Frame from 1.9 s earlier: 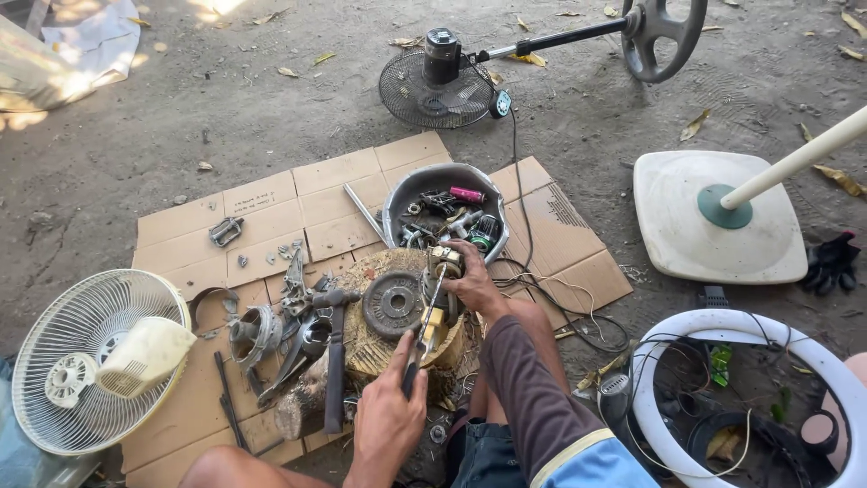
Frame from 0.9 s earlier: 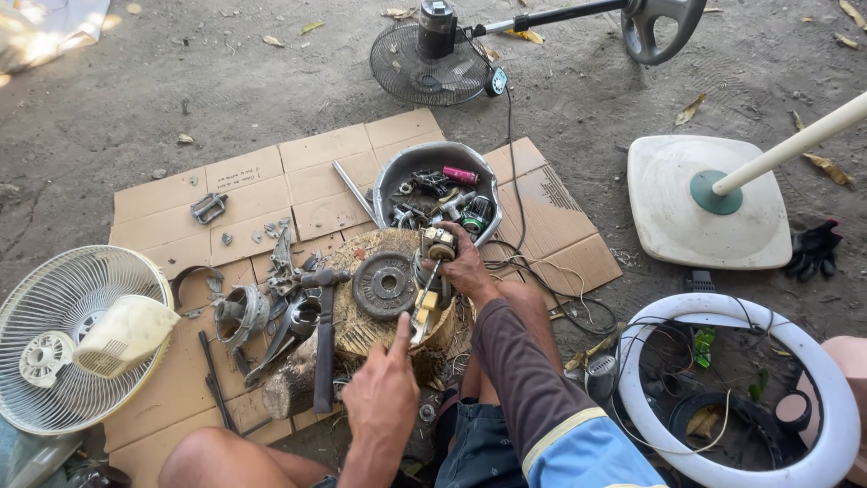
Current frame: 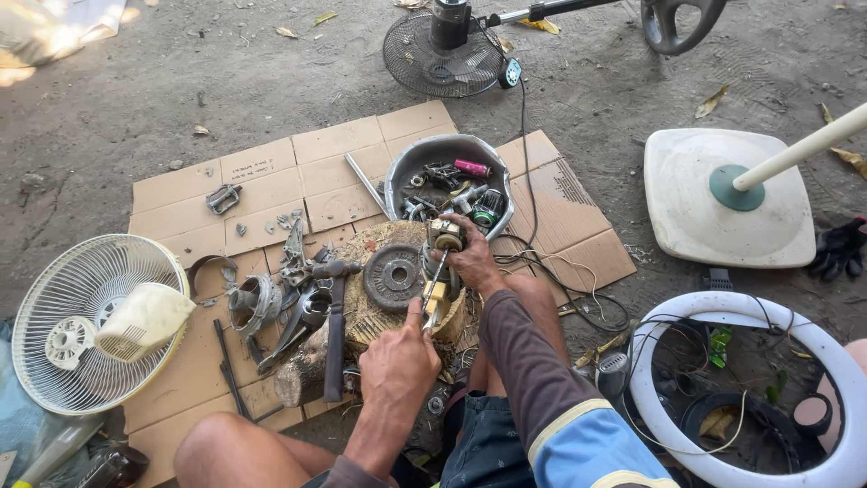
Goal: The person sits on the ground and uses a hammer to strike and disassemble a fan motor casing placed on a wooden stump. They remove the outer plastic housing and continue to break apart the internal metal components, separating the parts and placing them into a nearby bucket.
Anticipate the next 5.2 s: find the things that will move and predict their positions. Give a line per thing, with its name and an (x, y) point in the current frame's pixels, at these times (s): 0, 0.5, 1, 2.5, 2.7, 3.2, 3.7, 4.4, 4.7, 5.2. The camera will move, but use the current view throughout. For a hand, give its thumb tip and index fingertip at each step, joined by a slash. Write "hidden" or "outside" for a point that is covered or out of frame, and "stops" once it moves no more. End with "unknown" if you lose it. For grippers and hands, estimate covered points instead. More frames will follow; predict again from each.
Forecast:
metal fan motor: (444, 248) (442, 251) (447, 252) (451, 256) (452, 257) (450, 264) (439, 271) (452, 266) (459, 260) (453, 257)
dark-handled screwdriver: (425, 304) (422, 313) (407, 322) (384, 359) (381, 359) (393, 368) (393, 324) (367, 349) (385, 351) (404, 295)
yellow capacitor block: (435, 297) (435, 297) (429, 298) (407, 286) (406, 279) (395, 269) (388, 283) (408, 297) (424, 299) (421, 296)
left hand: (421, 334)/(409, 295) (418, 336)/(408, 301) (404, 343)/(387, 328) (393, 391)/(376, 361) (391, 395)/(374, 367) (400, 400)/(386, 374) (400, 352)/(377, 328) (377, 367)/(375, 358) (394, 374)/(382, 363) (418, 314)/(410, 310)
right hand: (432, 259)/(441, 217) (432, 261)/(437, 219) (436, 261)/(448, 213) (436, 239)/(454, 209) (440, 239)/(459, 214) (446, 230)/(460, 223) (430, 247)/(449, 233) (459, 237)/(460, 223) (468, 230)/(469, 217) (447, 236)/(458, 218)

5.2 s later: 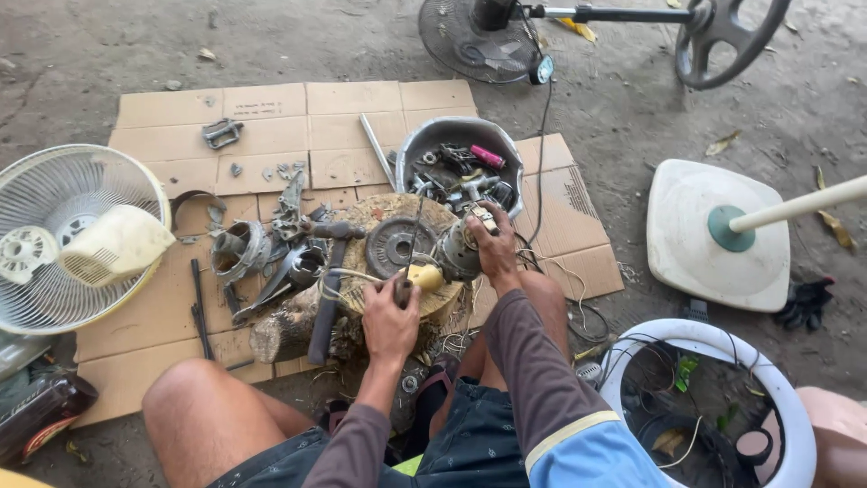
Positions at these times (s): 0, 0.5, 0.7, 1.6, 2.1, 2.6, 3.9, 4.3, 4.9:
metal fan motor: (463, 244) (457, 245) (459, 245) (459, 252) (448, 256) (405, 262) (453, 246) (446, 255) (468, 251)
dark-handled screwdriver: (406, 272) (405, 281) (380, 286) (123, 243) (235, 231) (340, 220) (348, 291) (367, 332) (385, 330)
yellow capacitor block: (425, 277) (416, 288) (389, 295) (149, 258) (267, 246) (373, 235) (444, 144) stops
left hand: (419, 294)/(410, 289) (420, 299)/(407, 298) (393, 309)/(377, 308) (128, 282)/(105, 255) outside (369, 245)/(360, 233) (364, 305)/(366, 302) (374, 354)/(371, 344) (390, 351)/(384, 333)
right hand: (462, 221)/(475, 205) (446, 228)/(460, 209) (452, 219)/(465, 205) (464, 228)/(469, 211) (445, 237)/(451, 216) (402, 278)/(407, 250) (458, 224)/(455, 207) (447, 235)/(440, 224) (491, 231)/(478, 220)

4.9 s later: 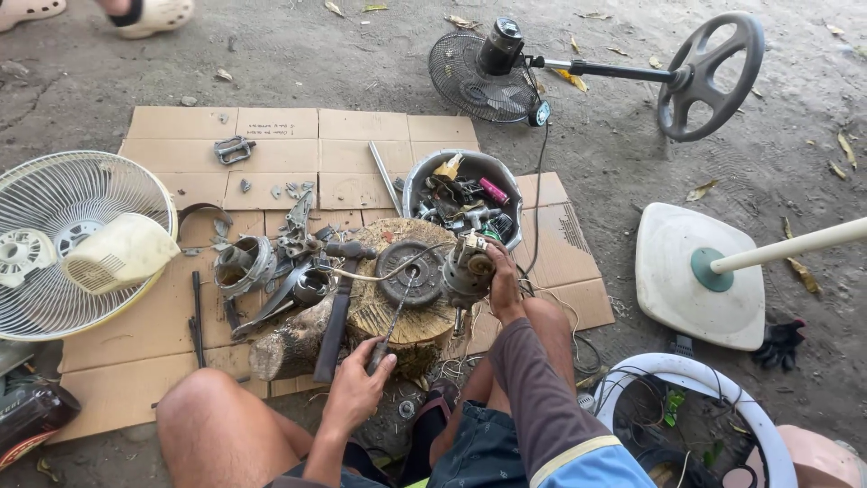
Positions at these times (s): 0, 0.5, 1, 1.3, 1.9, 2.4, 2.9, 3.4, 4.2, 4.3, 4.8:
metal fan motor: (467, 267) (439, 275) (412, 276) (410, 273) (413, 277) (408, 278) (408, 274) (406, 272) stops
left hand: (391, 359)/(384, 342) (400, 359)/(393, 336) (385, 356)/(377, 335) (383, 359)/(378, 333) (385, 366)/(379, 330) (390, 378)/(378, 333) (389, 373)/(373, 333) (381, 371)/(372, 326) (376, 349)/(363, 329) (375, 352)/(365, 329) (371, 351)/(370, 321)
right hand: (490, 249)/(478, 239) (444, 261)/(441, 257) (398, 279)/(409, 249) (407, 271)/(419, 234) (398, 272)/(418, 244) (389, 268)/(418, 245) (389, 274)/(416, 242) (387, 269)/(416, 245) (381, 267)/(413, 237) (380, 269)/(410, 238) (380, 271)/(404, 241)

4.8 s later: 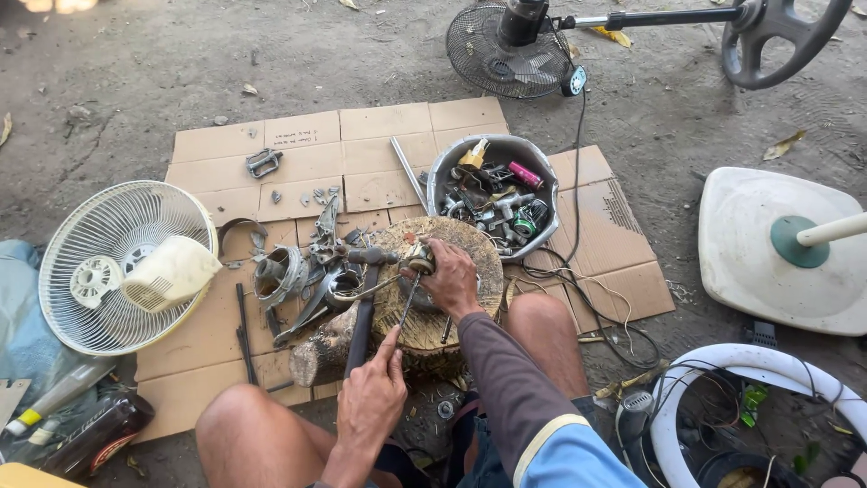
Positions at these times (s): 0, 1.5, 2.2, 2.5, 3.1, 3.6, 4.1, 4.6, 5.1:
metal fan motor: (423, 274) (427, 279) (453, 266) (452, 268) (450, 266) (450, 265) (450, 262) (448, 267) (433, 278)
dark-handled screwdriver: (401, 329) (390, 343) (410, 334) (407, 340) (408, 341) (407, 340) (406, 340) (400, 338) (390, 342)
left hand: (394, 356)/(392, 325) (394, 371)/(384, 350) (412, 359)/(401, 337) (409, 361)/(399, 339) (409, 362)/(399, 340) (409, 362)/(398, 341) (409, 361)/(397, 340) (401, 359)/(390, 342) (393, 362)/(380, 345)
right hand: (401, 273)/(424, 241) (423, 285)/(431, 242) (446, 300)/(478, 250) (453, 297)/(482, 253) (447, 292)/(480, 248) (446, 293)/(483, 250) (442, 295)/(484, 254) (443, 302)/(480, 258) (444, 315)/(457, 262)

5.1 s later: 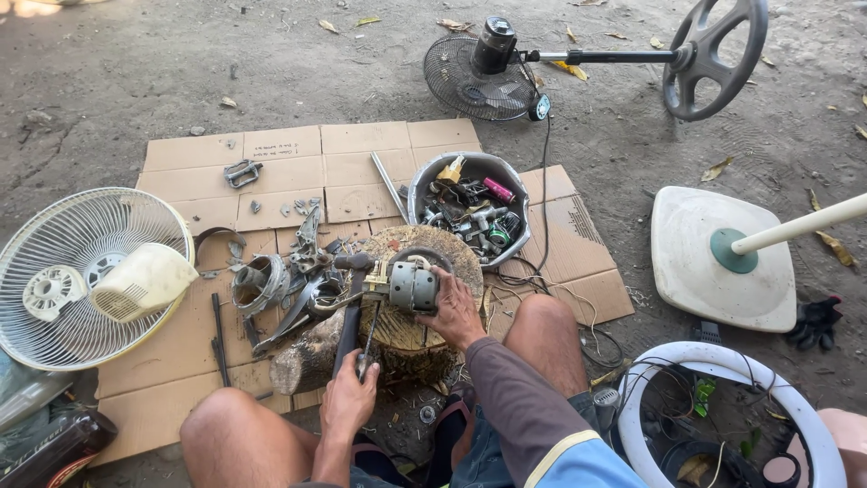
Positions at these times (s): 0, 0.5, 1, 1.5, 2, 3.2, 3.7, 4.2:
metal fan motor: (409, 286) (421, 281) (408, 271) (427, 288) (432, 288) (430, 288) (421, 289) (418, 281)
dark-handled screwdriver: (367, 350) (365, 358) (376, 356) (370, 358) (334, 331) (376, 353) (392, 344) (378, 335)
left hand: (371, 368)/(357, 354) (369, 375)/(355, 363) (378, 371)/(369, 358) (373, 366)/(363, 363) (345, 344)/(338, 334) (375, 374)/(374, 364) (396, 356)/(390, 344) (376, 348)/(378, 339)
right hand: (419, 323)/(434, 270) (456, 287)/(441, 248) (374, 303)/(404, 246) (427, 326)/(426, 275) (427, 322)/(451, 267) (426, 325)/(447, 267) (421, 325)/(435, 278) (411, 318)/(435, 276)

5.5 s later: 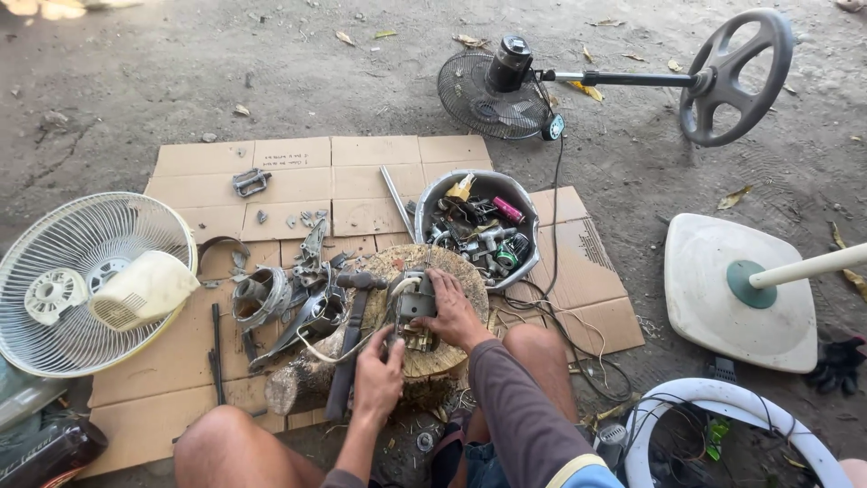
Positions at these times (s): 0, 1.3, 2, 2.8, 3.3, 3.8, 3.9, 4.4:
metal fan motor: (416, 301) (408, 302) (416, 282) (417, 290) (426, 295) (423, 297) stops
dark-handled screwdriver: (394, 331) (338, 381) (338, 375) (361, 366) (380, 366) (388, 367) stops
left hand: (399, 345)/(391, 324) (352, 399)/(348, 388) (352, 394)/(344, 381) (374, 386)/(365, 371) (386, 385)/(379, 369) (393, 389)/(383, 369) stops
right hand: (415, 325)/(427, 268) (436, 278)/(454, 284) (398, 306)/(442, 257) (413, 326)/(443, 262) (450, 314)/(450, 262) (424, 295)/(432, 263) (423, 292)/(431, 264) (424, 285)/(434, 262)

